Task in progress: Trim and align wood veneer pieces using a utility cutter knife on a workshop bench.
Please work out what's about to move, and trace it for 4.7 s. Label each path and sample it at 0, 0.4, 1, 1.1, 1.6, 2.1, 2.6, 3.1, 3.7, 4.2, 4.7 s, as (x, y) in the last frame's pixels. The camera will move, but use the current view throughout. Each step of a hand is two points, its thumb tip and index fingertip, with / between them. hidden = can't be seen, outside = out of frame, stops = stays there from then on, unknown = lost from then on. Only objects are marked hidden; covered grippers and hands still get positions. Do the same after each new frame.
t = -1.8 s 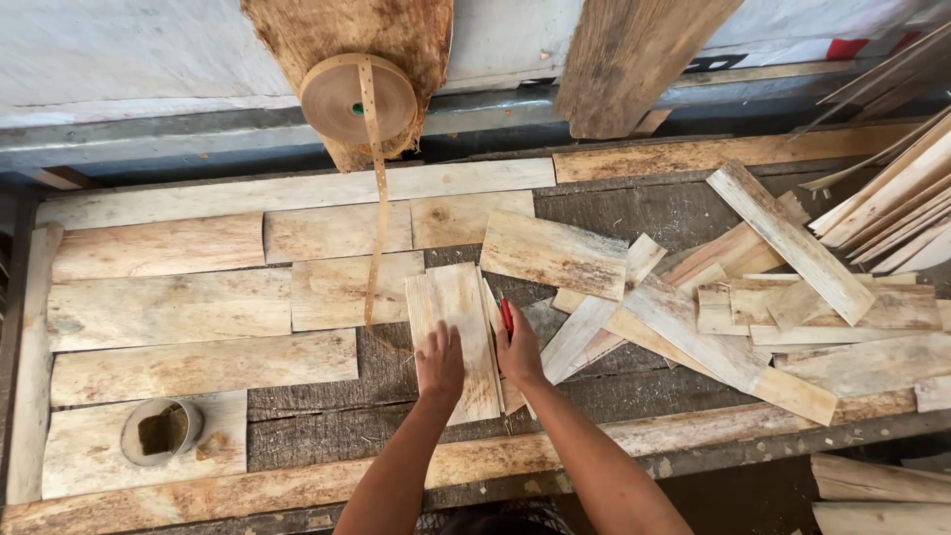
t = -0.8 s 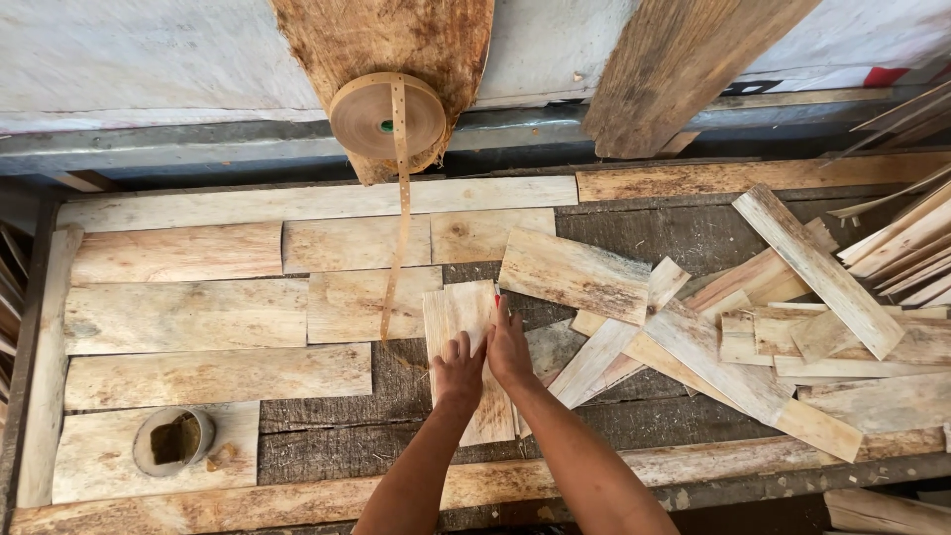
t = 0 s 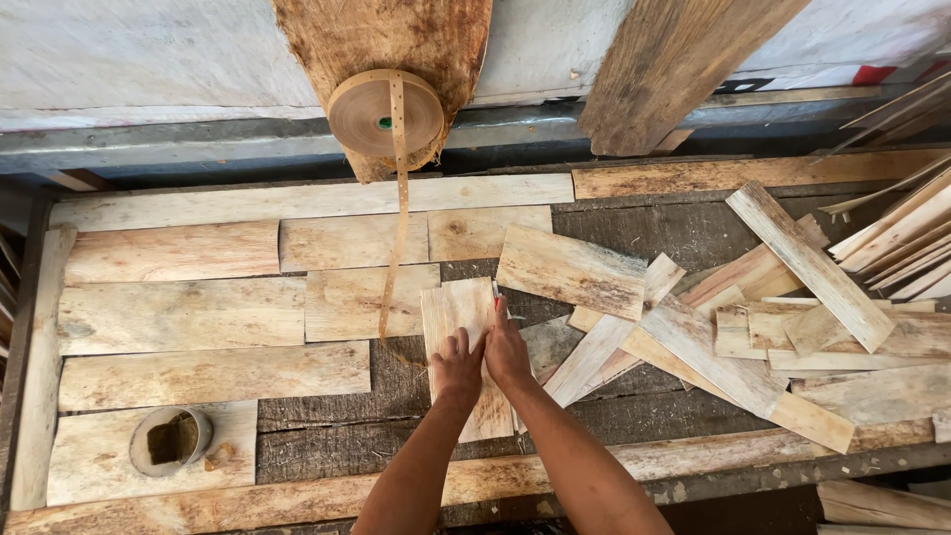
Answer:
red utility knife: (498, 303) (499, 313) (503, 335) (501, 338) (504, 361) (510, 392) (515, 422) (530, 481) (531, 358) (505, 311) (504, 308)
right hand: (490, 329)/(508, 294) (491, 335)/(508, 301) (498, 364)/(512, 327) (498, 369)/(514, 330) (500, 389)/(515, 350) (506, 422)/(522, 380) (510, 451)/(529, 409) (527, 509)/(543, 464) (527, 380)/(541, 343) (500, 335)/(516, 299) (498, 336)/(515, 297)

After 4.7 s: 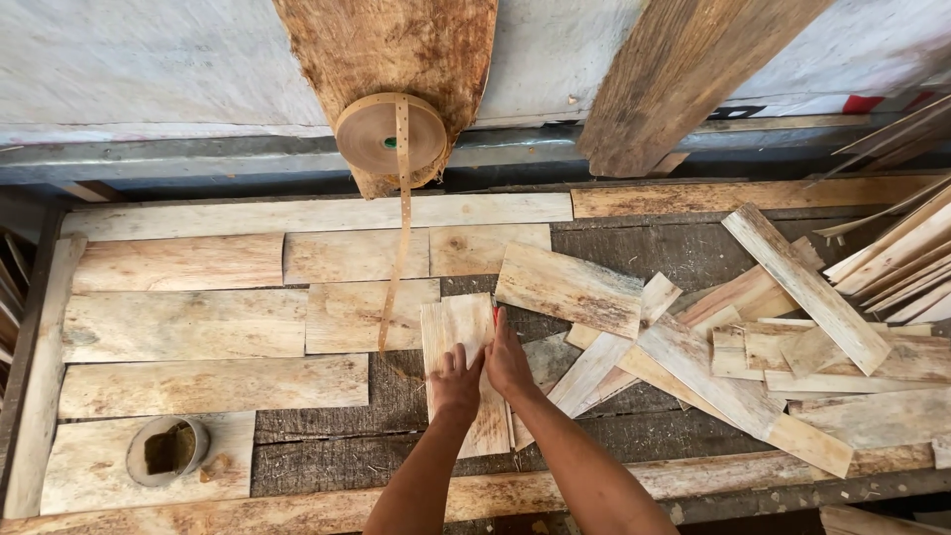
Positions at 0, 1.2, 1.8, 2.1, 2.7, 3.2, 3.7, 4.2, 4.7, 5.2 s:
red utility knife: (496, 317) (510, 350) (494, 313) (494, 313) (494, 319) (500, 365) (511, 439) (570, 391) (587, 416) (587, 416)
right hand: (490, 343)/(507, 305) (506, 372)/(520, 336) (490, 337)/(505, 301) (489, 337)/(505, 302) (489, 350)/(503, 314) (496, 403)/(509, 362) (510, 466)/(518, 425) (569, 406)/(585, 381) (505, 388)/(525, 360) (505, 385)/(522, 352)

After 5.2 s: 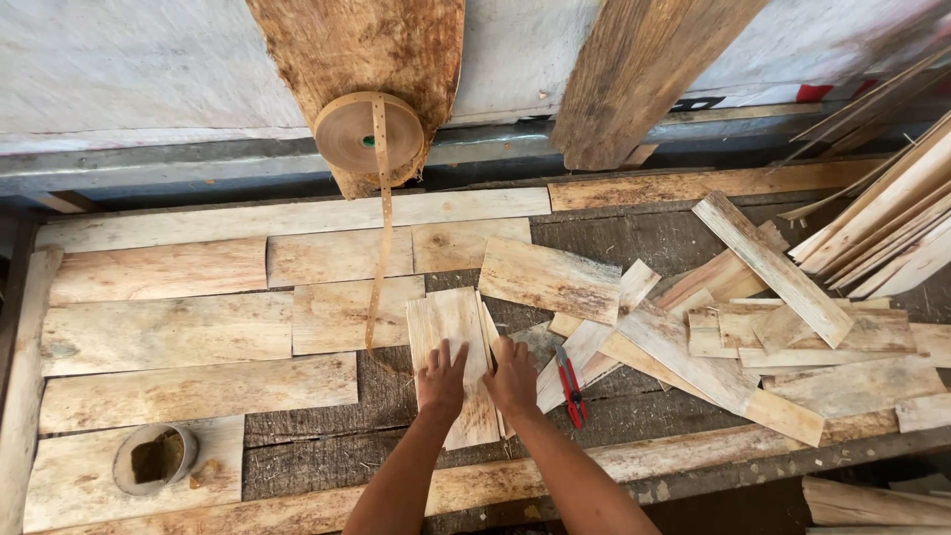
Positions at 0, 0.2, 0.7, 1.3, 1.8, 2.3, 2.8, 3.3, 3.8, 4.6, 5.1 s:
wide pale veneer sheet: (419, 339) (419, 339) (419, 339) (419, 339) (445, 364) (451, 370) (443, 358) (417, 399) (354, 434) (338, 430) (338, 433)
narrow brown-speckled veneer piece: (464, 366) (464, 366) (464, 366) (463, 362) (505, 344) (531, 334) stops
thin veneer offcut sliver: (489, 357) (488, 348) (488, 345) (557, 296) stops
left hand: (449, 390)/(463, 342) (445, 392)/(461, 345) (450, 393)/(459, 346) (454, 385)/(433, 345) (435, 375)/(411, 358) (437, 382)/(437, 385) (437, 391)/(441, 383) (354, 417)/(321, 418) (331, 465)/(305, 421) stops
right hand: (488, 372)/(503, 340) (483, 370)/(491, 350) (486, 364)/(492, 347) (484, 393)/(497, 368) (522, 373)/(520, 367) (474, 410)/(487, 377) (505, 403)/(511, 395) (483, 408)/(484, 396) (430, 425)/(432, 408) (414, 423)/(429, 405) (416, 427)/(426, 401)

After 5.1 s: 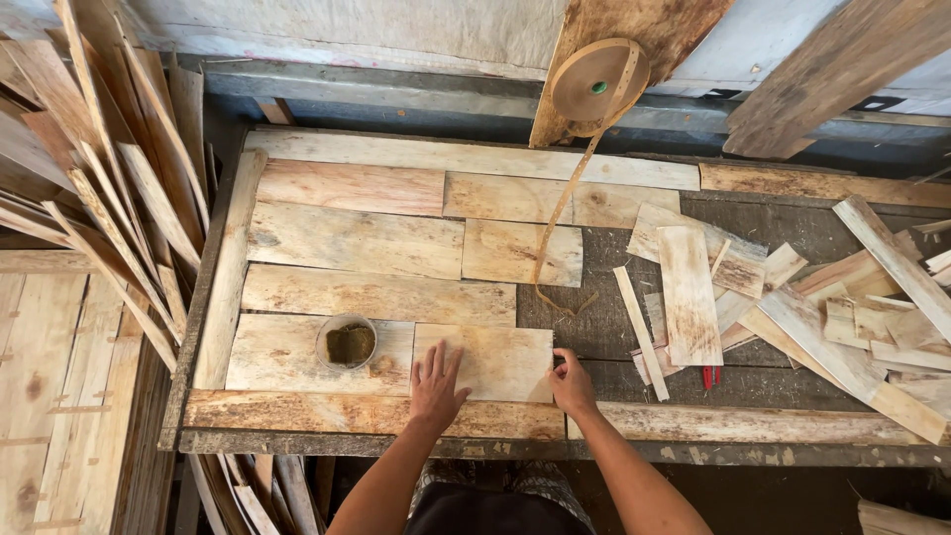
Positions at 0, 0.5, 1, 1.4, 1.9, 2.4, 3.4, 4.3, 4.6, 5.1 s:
red utility knife: (712, 376) (712, 376) (712, 376) (712, 376) (712, 376) (718, 385) (678, 332) (525, 336) (525, 335) (517, 325)
left hand: (470, 390)/(459, 346) (470, 375)/(454, 329) (469, 380)/(452, 325) (471, 382)/(454, 327) (475, 377)/(482, 340) (582, 387)/(580, 351) (493, 370)/(483, 342) (474, 379)/(474, 350) (470, 375)/(439, 317) (469, 375)/(431, 318)
right hand: (548, 372)/(556, 351) (525, 358)/(536, 324) (506, 362)/(519, 327) (514, 363)/(531, 329) (559, 365)/(567, 345) (704, 385)/(732, 370) (661, 342)/(664, 337) (528, 352)/(534, 336) (530, 353)/(535, 336) (527, 334)/(523, 324)

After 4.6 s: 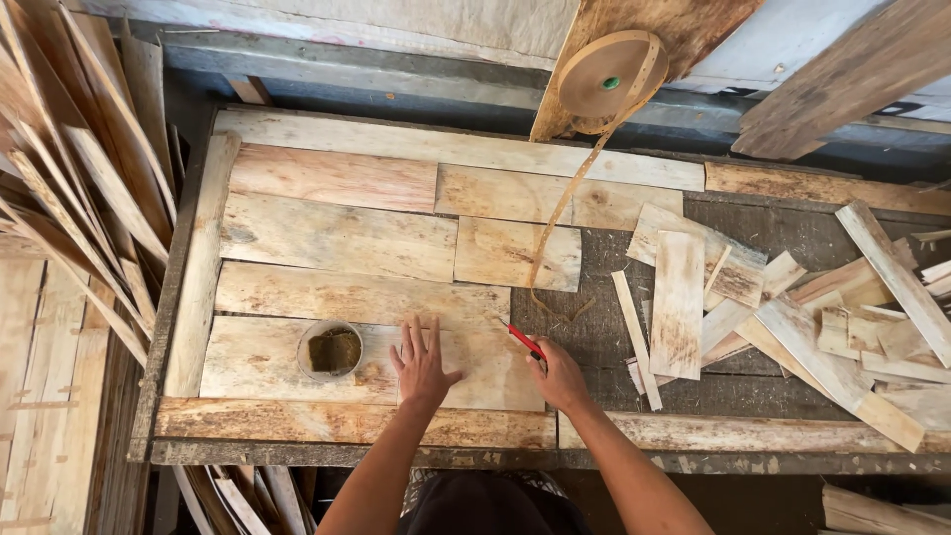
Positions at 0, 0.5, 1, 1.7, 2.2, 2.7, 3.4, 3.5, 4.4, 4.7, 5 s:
red utility knife: (523, 339) (514, 328) (469, 329) (455, 330) (452, 331) (458, 330) (467, 330) (470, 331) (479, 331) stops
left hand: (464, 377)/(432, 316) (463, 376)/(423, 315) (451, 364)/(420, 315) (449, 363)/(418, 314) stops
right hand: (527, 356)/(532, 338) (525, 337)/(520, 325) (483, 333)/(477, 324) (467, 331)/(462, 325) (464, 332)/(460, 325) (471, 332)/(468, 327) (480, 334)/(479, 332) (481, 334)/(481, 333) (489, 334)/(488, 330) stops

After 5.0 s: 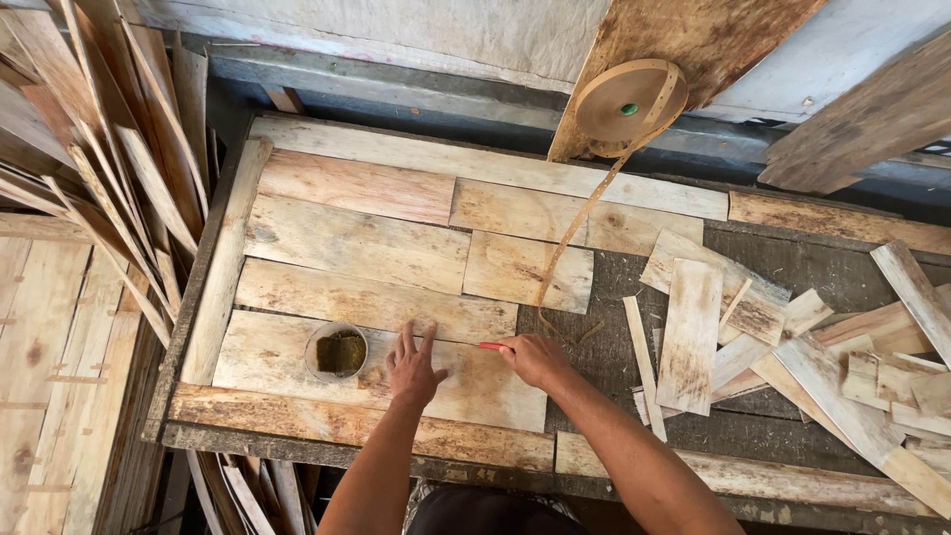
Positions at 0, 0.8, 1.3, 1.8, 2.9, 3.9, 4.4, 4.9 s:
red utility knife: (492, 346) (510, 349) (539, 353) (579, 362) (611, 371) stops
left hand: (448, 374)/(432, 322) (450, 376)/(435, 324) (450, 376)/(436, 324) (450, 376)/(436, 324) (446, 376)/(425, 319) (336, 300)/(326, 276) (339, 315)/(326, 279) (336, 319)/(315, 265)
right hand: (502, 349)/(501, 346) (520, 355)/(519, 351) (550, 359)/(549, 354) (595, 367)/(587, 367) (543, 365)/(546, 344) (460, 341)/(501, 314) (466, 341)/(505, 316) (440, 330)/(460, 301)

